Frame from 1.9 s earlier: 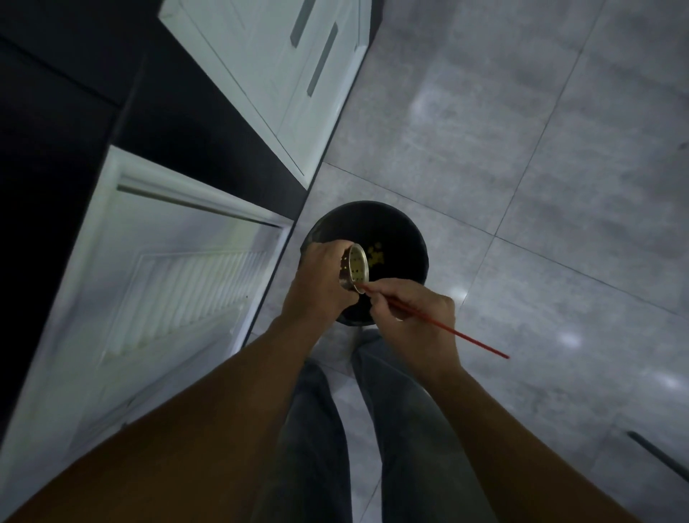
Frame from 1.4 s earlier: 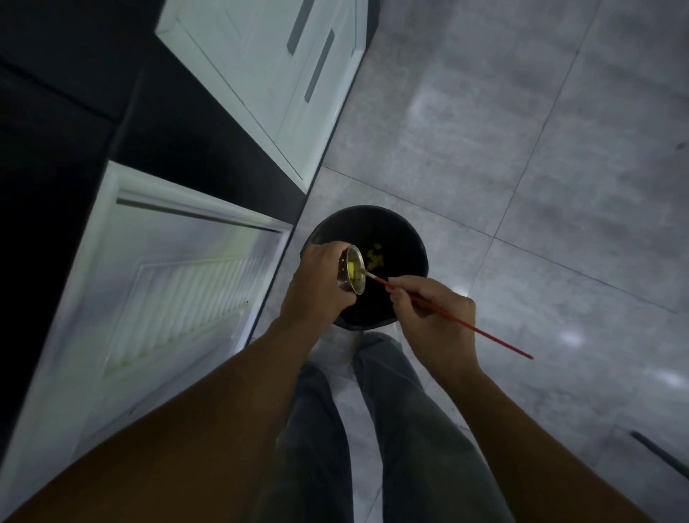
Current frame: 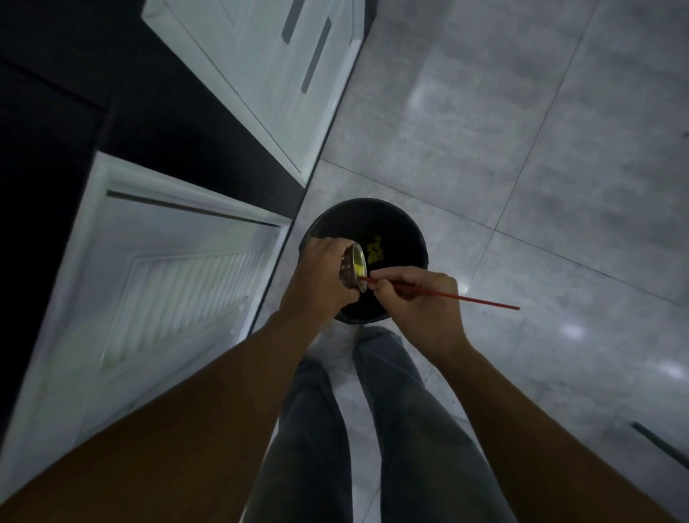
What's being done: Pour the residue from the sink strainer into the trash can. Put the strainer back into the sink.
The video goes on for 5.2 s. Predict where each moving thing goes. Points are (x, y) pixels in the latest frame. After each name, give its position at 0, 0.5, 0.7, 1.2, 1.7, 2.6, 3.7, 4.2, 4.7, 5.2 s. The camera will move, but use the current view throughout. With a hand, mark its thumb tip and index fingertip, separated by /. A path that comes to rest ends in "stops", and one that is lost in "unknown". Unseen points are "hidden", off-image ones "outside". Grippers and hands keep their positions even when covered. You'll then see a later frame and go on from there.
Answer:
metal sink strainer basket: (354, 267) (353, 269) (352, 270) (355, 271) (353, 274) (357, 274) hidden hidden outside outside
thin red paintbrush: (439, 293) (447, 298) (433, 288) (439, 301) (453, 293) (451, 297) (414, 388) hidden outside outside
left hand: (363, 291)/(351, 242) (360, 295)/(349, 244) (361, 295)/(351, 246) (362, 296)/(351, 247) (360, 298)/(349, 249) (361, 298)/(355, 245) (109, 437)/outside unknown
right hand: (380, 278)/(374, 271) (389, 280)/(382, 270) (376, 275)/(369, 265) (386, 280)/(377, 272) (395, 276)/(389, 267) (405, 279)/(400, 271) (291, 349)/(294, 296) unknown

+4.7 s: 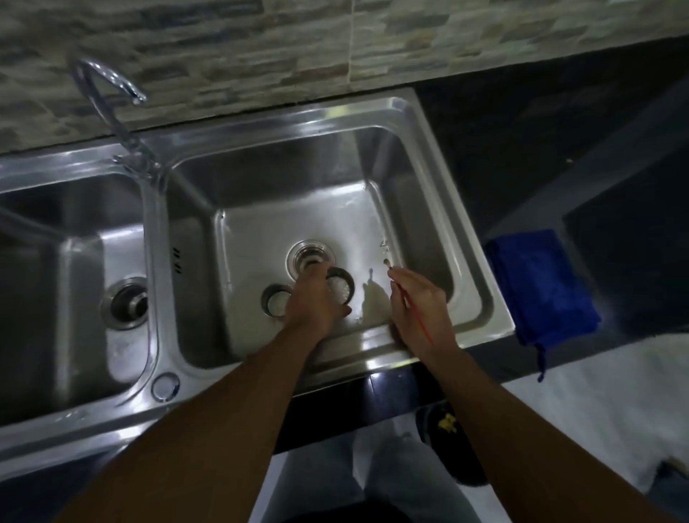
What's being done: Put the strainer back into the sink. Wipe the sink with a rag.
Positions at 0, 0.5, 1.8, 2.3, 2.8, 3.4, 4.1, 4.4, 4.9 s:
thin red paintbrush: (410, 306) (396, 307) (489, 193) (466, 166) (463, 166) (469, 164) stops
blue rag: (541, 288) (541, 288) (541, 288) (541, 288) (541, 288) (541, 288) (551, 278) (551, 274) (445, 236)
left hand: (351, 310)/(333, 267) (352, 316)/(337, 272) (416, 203)/(416, 175) (451, 191)/(430, 164) (448, 193)/(427, 167) (479, 217)/(479, 186) (503, 252)/(519, 234) (515, 252)/(515, 245) (347, 255)/(337, 235)
right hand: (400, 282)/(393, 272) (385, 288)/(377, 289) (478, 172)/(473, 155) (464, 159)/(449, 135) (467, 167)/(454, 141) (537, 236)/(531, 209) (536, 298)/(542, 257) (524, 277)/(541, 241) (464, 256)/(461, 215)

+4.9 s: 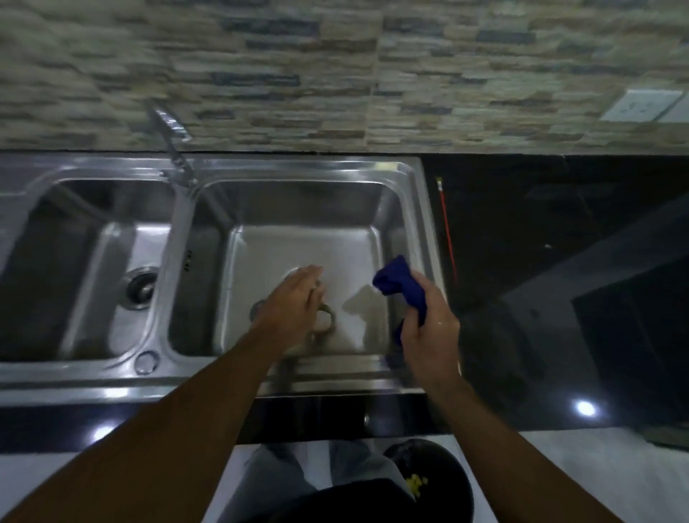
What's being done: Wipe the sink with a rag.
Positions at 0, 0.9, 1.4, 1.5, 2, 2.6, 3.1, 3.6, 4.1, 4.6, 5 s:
blue rag: (402, 286) (126, 290) (129, 266) (129, 285) (142, 217) (100, 159) (58, 180) (138, 182) (150, 186) (94, 180) outside
left hand: (319, 285)/(317, 267) outside outside outside outside outside outside outside outside outside outside
right hand: (414, 307)/(417, 271) (146, 299)/(129, 276) (138, 280)/(135, 256) (138, 304)/(129, 276) (159, 228)/(149, 208) (129, 177)/(118, 148) (73, 201)/(41, 169) (156, 210)/(142, 172) (160, 211)/(160, 179) (120, 209)/(102, 169) (32, 232)/(5, 213)

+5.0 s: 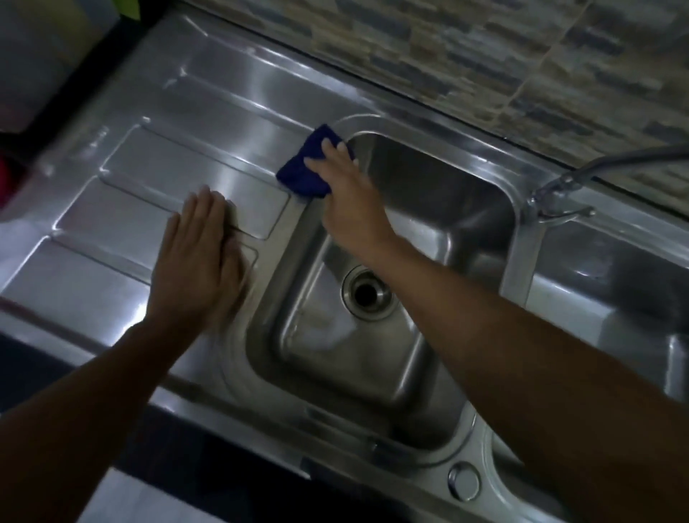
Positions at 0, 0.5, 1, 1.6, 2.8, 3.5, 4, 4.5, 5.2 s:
blue rag: (314, 165) (305, 173) (269, 251) (407, 448) (465, 419) (299, 335) (339, 245) (326, 287) (420, 242)
left hand: (231, 237)/(216, 195) (213, 253)/(206, 209) (211, 249)/(206, 208) (235, 327)/(221, 281) (230, 326)/(226, 288) (256, 253)/(256, 215) (273, 236)/(261, 191) (307, 209)/(295, 174) (317, 209)/(316, 162)
right hand: (335, 199)/(315, 159) (331, 208)/(306, 157) (295, 288)/(262, 237) (417, 486)/(373, 461) (442, 457)/(402, 422) (293, 366)/(281, 336) (349, 268)/(338, 235) (326, 306)/(307, 280) (400, 247)/(414, 223)

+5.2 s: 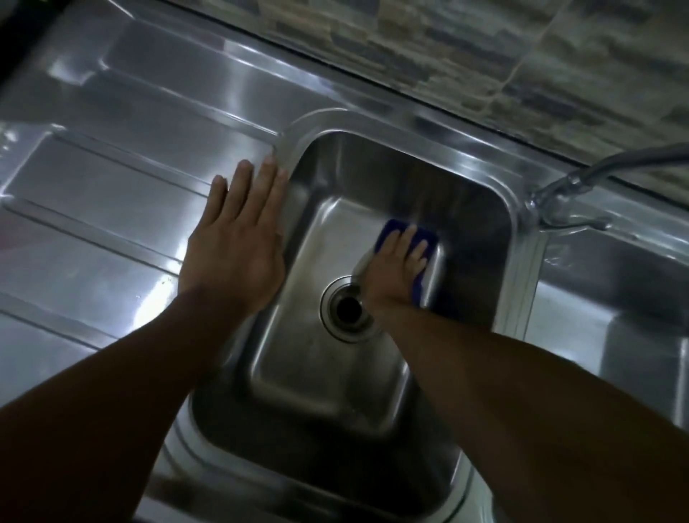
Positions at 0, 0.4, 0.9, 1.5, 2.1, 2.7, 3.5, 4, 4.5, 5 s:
blue rag: (407, 250) (409, 249) (406, 313) (394, 371) (290, 322) (401, 367) (424, 392) (374, 249) (310, 410) (400, 503)
left hand: (277, 228)/(273, 170) (279, 227)/(276, 172) (269, 230)/(270, 178) (206, 283)/(203, 230) (205, 282)/(202, 229) (205, 281)/(201, 229) (204, 280)/(203, 227) (206, 281)/(202, 228) (205, 279)/(201, 227) (326, 357)/(308, 298)
right hand: (384, 257)/(399, 229) (396, 268)/(405, 231) (378, 338)/(394, 297) (378, 408)/(373, 364) (309, 351)/(271, 336) (387, 413)/(371, 391) (399, 406)/(399, 400) (365, 263)/(369, 227) (334, 421)/(290, 409) outside/(383, 485)

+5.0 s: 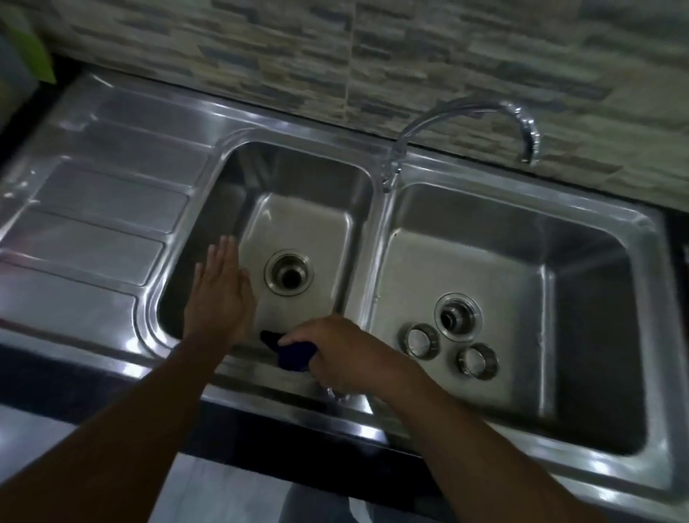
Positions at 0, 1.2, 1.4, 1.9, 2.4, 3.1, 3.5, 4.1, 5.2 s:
blue rag: (293, 352) (394, 242) (393, 208) (389, 215) (371, 362) (421, 191) (436, 135) (535, 190) (491, 190)
left hand: (241, 269)/(229, 237) (376, 264)/(372, 227) (371, 261)/(361, 233) (354, 290)/(361, 252) (323, 362)/(328, 314) (383, 237)/(379, 207) (393, 229)/(388, 195) (395, 226)/(388, 197) (398, 241)/(389, 205)
right hand: (321, 362)/(282, 343) (395, 247)/(401, 214) (392, 242)/(391, 204) (391, 256)/(385, 210) (375, 405)/(350, 361) (433, 210)/(441, 178) (446, 169)/(451, 132) (530, 235)/(528, 192) (473, 219)/(478, 178)

